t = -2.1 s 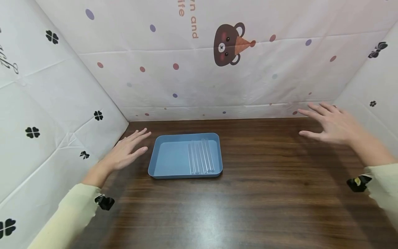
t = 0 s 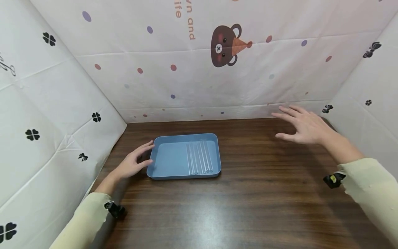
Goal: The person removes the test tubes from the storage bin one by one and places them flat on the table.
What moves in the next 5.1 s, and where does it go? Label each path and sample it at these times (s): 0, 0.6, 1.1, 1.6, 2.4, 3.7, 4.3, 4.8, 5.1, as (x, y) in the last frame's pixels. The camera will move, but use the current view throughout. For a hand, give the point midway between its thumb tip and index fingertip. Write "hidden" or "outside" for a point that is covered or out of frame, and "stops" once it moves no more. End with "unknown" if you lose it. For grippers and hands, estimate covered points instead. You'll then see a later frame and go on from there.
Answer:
right hand: (278, 125) (271, 127) (262, 129) (252, 129) (239, 129) (217, 143) (208, 144) (204, 147) (203, 148)

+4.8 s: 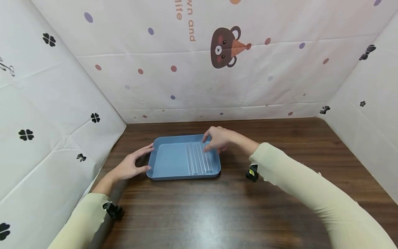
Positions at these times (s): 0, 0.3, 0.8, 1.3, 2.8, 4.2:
right hand: (204, 147) (203, 148) (203, 151) (205, 155) (205, 157) (207, 151)

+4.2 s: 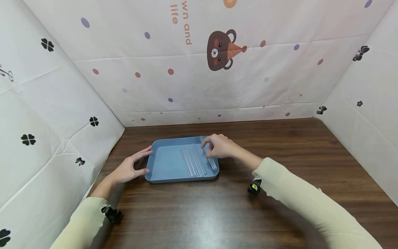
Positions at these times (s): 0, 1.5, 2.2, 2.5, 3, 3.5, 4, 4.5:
clear glass test tube: (209, 154) (234, 144) (237, 153) (237, 155) (237, 157) (237, 152) stops
right hand: (205, 153) (232, 143) (234, 153) (235, 155) (234, 157) (233, 153) stops

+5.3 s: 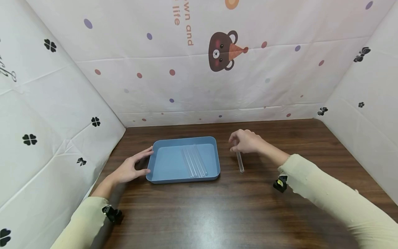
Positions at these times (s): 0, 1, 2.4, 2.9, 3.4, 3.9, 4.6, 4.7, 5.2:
right hand: (232, 148) (219, 146) (201, 150) (198, 153) (196, 155) (197, 158) stops

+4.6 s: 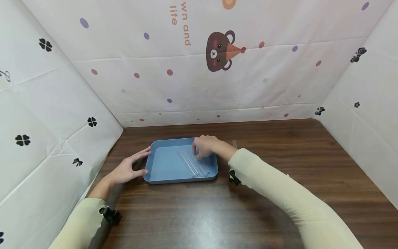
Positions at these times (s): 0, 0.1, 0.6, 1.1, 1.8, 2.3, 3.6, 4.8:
clear glass test tube: (200, 160) (201, 160) (202, 159) (202, 157) (203, 155) (203, 152) (209, 150) (234, 150)
right hand: (196, 159) (196, 159) (196, 159) (196, 158) (198, 157) (198, 152) (204, 149) (231, 149)

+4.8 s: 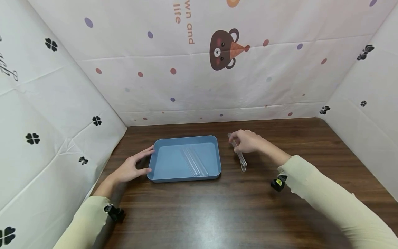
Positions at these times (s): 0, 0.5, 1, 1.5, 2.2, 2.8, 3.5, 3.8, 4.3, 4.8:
clear glass test tube: (238, 149) (246, 149) (253, 150) (252, 154) stops
right hand: (234, 148) (244, 147) (250, 148) (249, 151) (249, 153) (249, 152) (250, 152) (250, 150) (247, 143) (239, 139)

